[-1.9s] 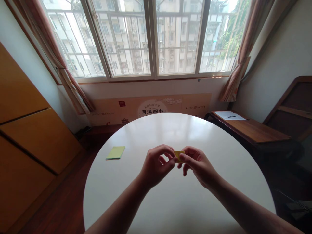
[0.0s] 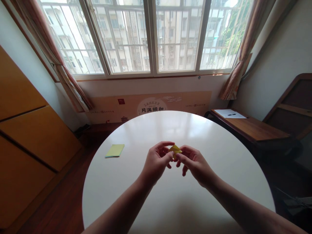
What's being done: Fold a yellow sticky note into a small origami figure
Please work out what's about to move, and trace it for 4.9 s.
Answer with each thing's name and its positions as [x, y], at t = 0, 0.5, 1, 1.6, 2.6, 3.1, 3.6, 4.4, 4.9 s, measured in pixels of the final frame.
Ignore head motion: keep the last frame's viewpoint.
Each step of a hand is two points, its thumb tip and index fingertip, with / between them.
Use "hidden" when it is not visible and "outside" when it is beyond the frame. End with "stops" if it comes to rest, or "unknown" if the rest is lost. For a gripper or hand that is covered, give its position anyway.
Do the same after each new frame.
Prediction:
folded yellow sticky note: [175, 150] [177, 150] [179, 151] [178, 152] [179, 151] [179, 153] [179, 153] [178, 156] [176, 155]
left hand: [176, 153]/[175, 146] [178, 155]/[177, 153] [177, 153]/[176, 151] [175, 155]/[176, 153] [178, 157]/[177, 156] [175, 157]/[175, 156] [176, 158]/[177, 158] [172, 159]/[177, 157] [175, 156]/[177, 151]
right hand: [176, 155]/[175, 156] [178, 153]/[177, 157] [179, 153]/[178, 156] [178, 153]/[178, 157] [178, 153]/[183, 158] [180, 153]/[179, 156] [179, 152]/[183, 158] [179, 153]/[178, 146] [177, 157]/[182, 159]

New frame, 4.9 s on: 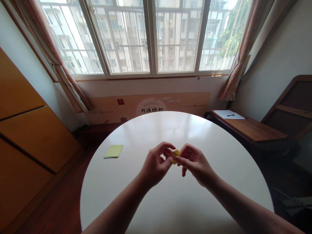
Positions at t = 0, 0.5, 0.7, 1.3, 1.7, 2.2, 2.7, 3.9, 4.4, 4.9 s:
left hand: [174, 157]/[176, 152] [176, 155]/[174, 147] [175, 153]/[172, 146] [177, 154]/[176, 156] [177, 155]/[175, 160] [176, 155]/[176, 158] [177, 154]/[175, 159] [178, 155]/[176, 159] [177, 156]/[171, 160] [177, 157]/[173, 163]
right hand: [176, 158]/[181, 160] [178, 153]/[181, 148] [176, 155]/[177, 146] [176, 155]/[178, 155] [176, 155]/[176, 158] [177, 154]/[177, 158] [177, 154]/[178, 158] [178, 153]/[180, 157] [176, 154]/[177, 159] [176, 154]/[177, 159]

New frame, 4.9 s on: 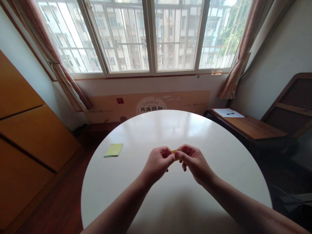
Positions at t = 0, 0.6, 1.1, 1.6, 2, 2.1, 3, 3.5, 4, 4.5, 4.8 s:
folded yellow sticky note: [175, 153] [177, 152] [178, 149] [178, 153] [179, 154] [179, 154] [179, 154] [179, 156] [179, 154] [177, 146] [176, 147]
left hand: [176, 155]/[173, 161] [176, 156]/[173, 160] [177, 154]/[177, 156] [174, 153]/[174, 157] [172, 149]/[174, 154] [173, 150]/[174, 154] [169, 151]/[174, 153] [173, 154]/[175, 157] [175, 152]/[175, 156] [175, 152]/[174, 155] [172, 148]/[171, 144]
right hand: [176, 152]/[176, 156] [177, 151]/[178, 155] [179, 147]/[182, 153] [175, 153]/[178, 157] [176, 152]/[178, 157] [176, 152]/[178, 156] [176, 153]/[177, 157] [175, 155]/[177, 160] [175, 154]/[176, 158] [179, 145]/[177, 148] [179, 146]/[178, 150]

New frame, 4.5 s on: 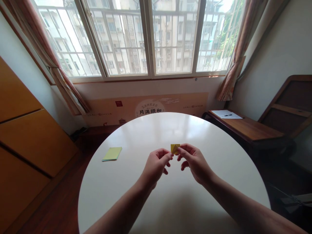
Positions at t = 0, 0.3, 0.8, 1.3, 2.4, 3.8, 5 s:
folded yellow sticky note: [175, 149] [175, 150] [172, 151] [171, 152] [170, 153] [172, 158] [174, 156]
left hand: [174, 155]/[173, 158] [170, 152]/[170, 147] [174, 155]/[173, 161] [169, 151]/[167, 157] [168, 151]/[165, 157] [171, 155]/[172, 153] [175, 157]/[172, 153]
right hand: [177, 148]/[176, 151] [177, 150]/[177, 153] [173, 153]/[173, 156] [172, 155]/[170, 160] [169, 158]/[169, 163] [172, 156]/[171, 161] [175, 156]/[172, 156]

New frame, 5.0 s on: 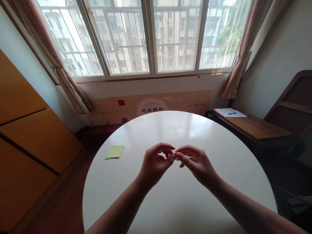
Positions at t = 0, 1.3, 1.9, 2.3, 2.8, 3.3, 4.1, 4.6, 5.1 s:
folded yellow sticky note: [176, 155] [176, 157] [178, 161] [177, 160] [174, 160] [178, 162] [175, 160] [176, 158] [175, 152]
left hand: [177, 156]/[175, 152] [177, 154]/[175, 157] [178, 159]/[176, 163] [173, 157]/[175, 160] [168, 156]/[169, 160] [175, 159]/[176, 164] [173, 157]/[175, 161] [174, 154]/[176, 156] [172, 155]/[174, 148]
right hand: [177, 155]/[175, 155] [178, 153]/[177, 157] [177, 158]/[178, 162] [180, 157]/[182, 161] [176, 157]/[175, 160] [178, 160]/[181, 163] [176, 157]/[176, 161] [179, 153]/[180, 158] [178, 149]/[176, 153]

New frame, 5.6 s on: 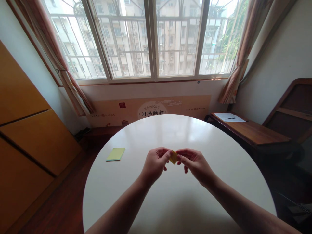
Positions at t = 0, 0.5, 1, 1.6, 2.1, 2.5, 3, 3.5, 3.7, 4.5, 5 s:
folded yellow sticky note: [174, 157] [175, 156] [175, 155] [176, 155] [177, 156] [177, 155] [177, 155] [179, 154] [179, 154] [177, 154] [177, 153]
left hand: [172, 152]/[174, 157] [172, 153]/[169, 153] [171, 156]/[174, 151] [171, 155]/[175, 153] [174, 157]/[175, 157] [172, 158]/[176, 152] [175, 159]/[179, 154] [177, 159]/[180, 153] [178, 159]/[181, 152] [178, 156]/[177, 148] [177, 154]/[176, 148]
right hand: [177, 156]/[174, 155] [179, 156]/[176, 152] [180, 155]/[177, 151] [178, 155]/[177, 149] [179, 155]/[178, 152] [180, 154]/[178, 151] [176, 157]/[175, 151] [177, 157]/[176, 150] [178, 156]/[177, 150] [180, 155]/[176, 147] [181, 155]/[176, 146]

